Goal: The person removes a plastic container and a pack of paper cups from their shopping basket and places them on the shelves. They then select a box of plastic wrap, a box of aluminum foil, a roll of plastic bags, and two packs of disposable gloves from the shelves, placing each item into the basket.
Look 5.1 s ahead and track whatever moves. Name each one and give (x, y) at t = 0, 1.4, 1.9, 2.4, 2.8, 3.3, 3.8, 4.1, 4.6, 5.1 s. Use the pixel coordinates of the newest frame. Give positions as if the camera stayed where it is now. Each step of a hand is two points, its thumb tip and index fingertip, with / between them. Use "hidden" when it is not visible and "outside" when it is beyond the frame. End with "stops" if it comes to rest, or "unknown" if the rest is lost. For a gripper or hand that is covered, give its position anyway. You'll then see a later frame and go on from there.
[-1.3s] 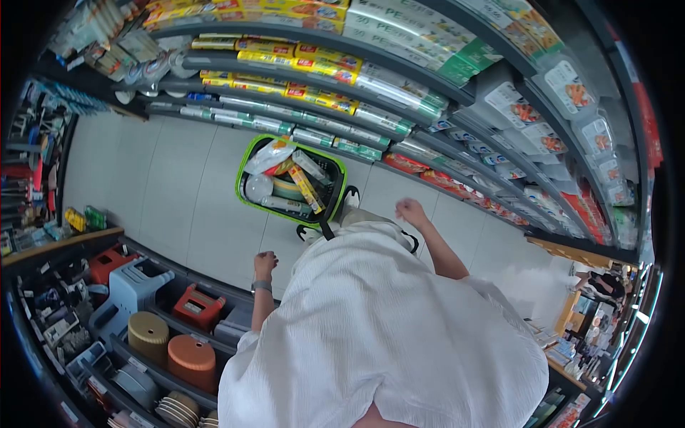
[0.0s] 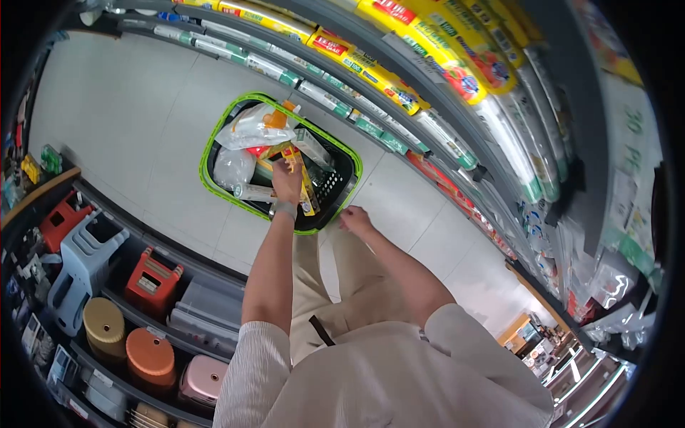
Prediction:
white and green aluminum foil box: (312, 148) (274, 292) (243, 402) outside outside outside hidden hidden hidden hidden
left hand: (299, 162)/(286, 159) (165, 385)/(159, 349) outside unknown
right hand: (341, 212)/(340, 217) (449, 378)/(453, 340) outside outside outside outside unknown

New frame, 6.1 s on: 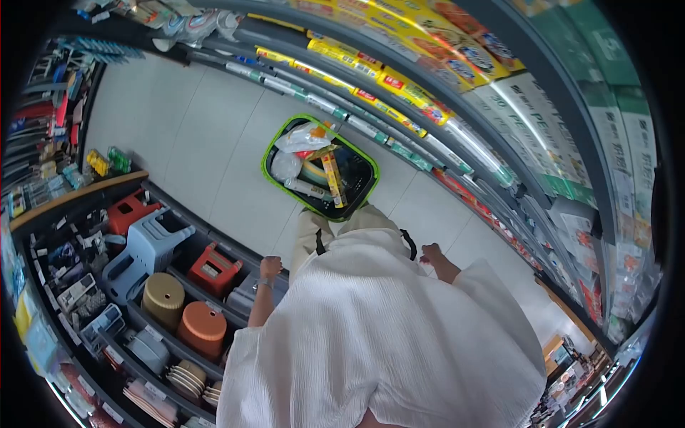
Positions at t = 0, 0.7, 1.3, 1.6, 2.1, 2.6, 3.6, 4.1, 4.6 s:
white and green roll of plastic bags: (308, 189) (308, 189) (308, 188) (311, 188) (288, 197) (255, 197) (357, 239) (409, 274) (444, 287)
left hand: (278, 257)/(282, 262) (289, 215)/(288, 215) (295, 189)/(288, 177) (305, 188)/(295, 178) (273, 207)/(263, 201) (183, 197)/(200, 208) (259, 263)/(251, 240) (343, 306)/(332, 283) (385, 311)/(378, 293)
right hand: (422, 246)/(421, 252) (348, 181)/(346, 185) (321, 204)/(323, 207) (324, 201)/(326, 204) (329, 192)/(334, 198) (315, 170)/(311, 179) (442, 268)/(443, 261) (461, 288)/(466, 278) (478, 318)/(489, 308)

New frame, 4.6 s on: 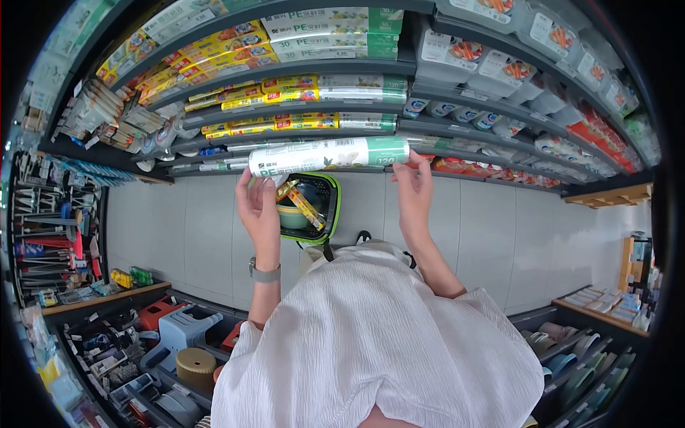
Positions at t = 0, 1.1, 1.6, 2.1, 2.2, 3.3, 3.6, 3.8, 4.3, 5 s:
white and green roll of plastic bags: (329, 155) (287, 168) (289, 178) (315, 128) (320, 122) (279, 110) (266, 103) (260, 107) (275, 107) (326, 112)
left hand: (268, 184)/(251, 168) (232, 193)/(217, 173) (236, 198)/(226, 181) (266, 150)/(254, 137) (266, 138)/(255, 131) (225, 141)/(209, 143) (210, 150)/(194, 157) (211, 157)/(192, 163) (215, 151)/(185, 150) (273, 117)/(255, 105)
right hand: (397, 165)/(407, 152) (350, 180)/(364, 162) (337, 190)/(355, 178) (365, 135)/(377, 127) (375, 121)/(384, 118) (336, 79)/(341, 81) (326, 79)/(335, 69) (321, 84)/(329, 68) (339, 92)/(351, 74) (375, 104)/(385, 105)

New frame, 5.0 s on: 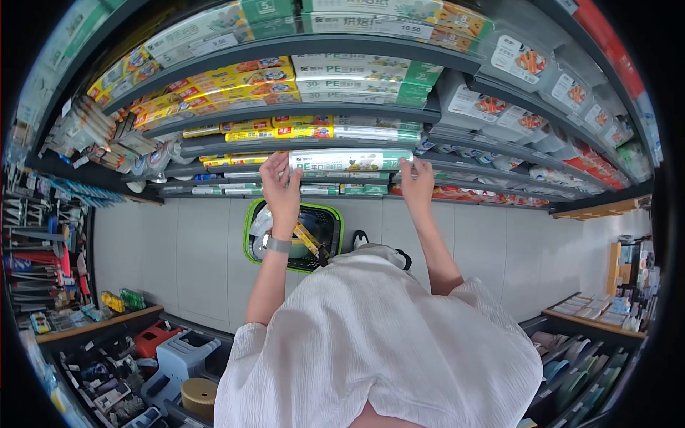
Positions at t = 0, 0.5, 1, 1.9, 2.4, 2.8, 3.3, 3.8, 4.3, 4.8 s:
white and green roll of plastic bags: (350, 160) (368, 132) (371, 130) (375, 132) stops
left hand: (302, 169)/(280, 154) (324, 132)/(312, 116) (337, 130)/(325, 114) (337, 124)/(331, 114) (344, 122)/(340, 114) (344, 125)/(334, 118) (341, 134)/(329, 119) (314, 190)/(311, 179) (287, 276)/(288, 277) (294, 287)/(298, 288)
right hand: (403, 159)/(410, 156) (408, 143)/(423, 136) (406, 131)/(420, 122) (413, 128)/(422, 120) (408, 126)/(418, 120) (410, 129)/(424, 122) (406, 136)/(427, 125) (396, 188)/(407, 177) (390, 249)/(393, 246) (363, 248)/(369, 249)

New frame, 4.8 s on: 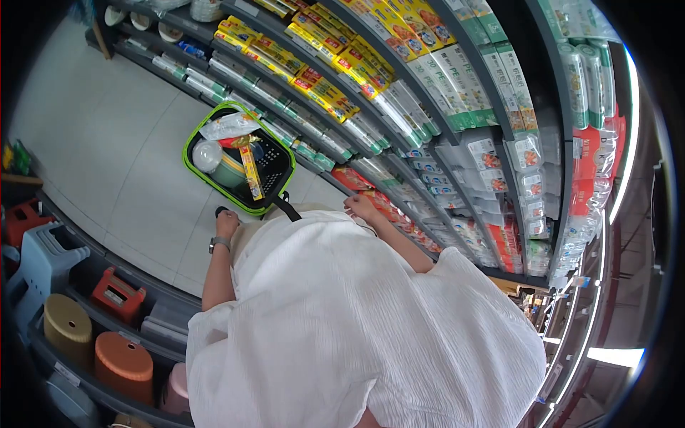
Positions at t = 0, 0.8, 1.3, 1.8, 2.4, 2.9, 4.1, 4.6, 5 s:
left hand: (233, 211)/(234, 215) (223, 236)/(224, 239) (218, 261)/(221, 267) (214, 191)/(215, 195) (212, 195)/(210, 197) (215, 187)/(211, 190) (161, 178)/(164, 184) (166, 194)/(164, 200) (174, 152)/(175, 157)
right hand: (344, 201)/(344, 204) (344, 217)/(343, 219) (334, 221)/(333, 219) (320, 186)/(322, 185) (303, 142)/(303, 147) (296, 151)/(298, 157) (272, 165)/(273, 167) (274, 147)/(274, 148) (269, 120)/(270, 127)

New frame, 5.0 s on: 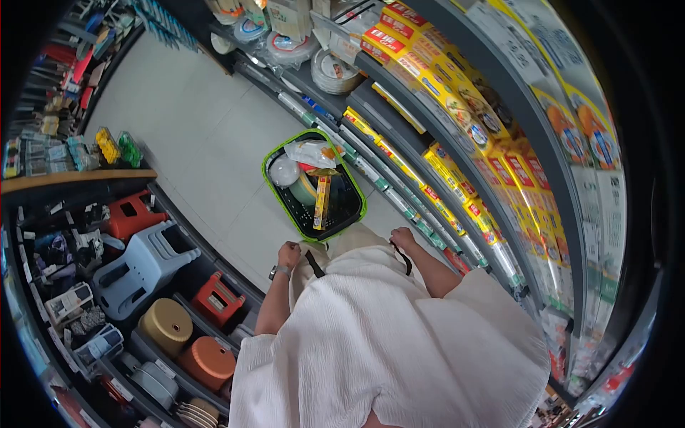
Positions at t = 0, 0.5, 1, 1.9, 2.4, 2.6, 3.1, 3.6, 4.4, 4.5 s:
yellow plastic wrap box: (322, 201) (322, 201) (322, 203) (296, 221) (272, 213) (288, 212) (326, 193) (329, 185) (350, 170) (353, 173)
left hand: (296, 245)/(297, 245) (324, 250)/(322, 250) (293, 214)/(290, 209) (281, 216)/(277, 216) (219, 187)/(230, 182) (212, 188)/(224, 178) (222, 178)/(231, 159) (225, 175)/(233, 169) (227, 171)/(233, 146) (228, 173)/(230, 144)
right hand: (391, 231)/(390, 236) (356, 212)/(354, 215) (318, 222)/(330, 215) (298, 240)/(307, 237) (311, 244)/(312, 223) (332, 251)/(349, 231) (427, 223)/(413, 224) (423, 219)/(413, 224) (436, 256)/(441, 236) (437, 260)/(445, 240)

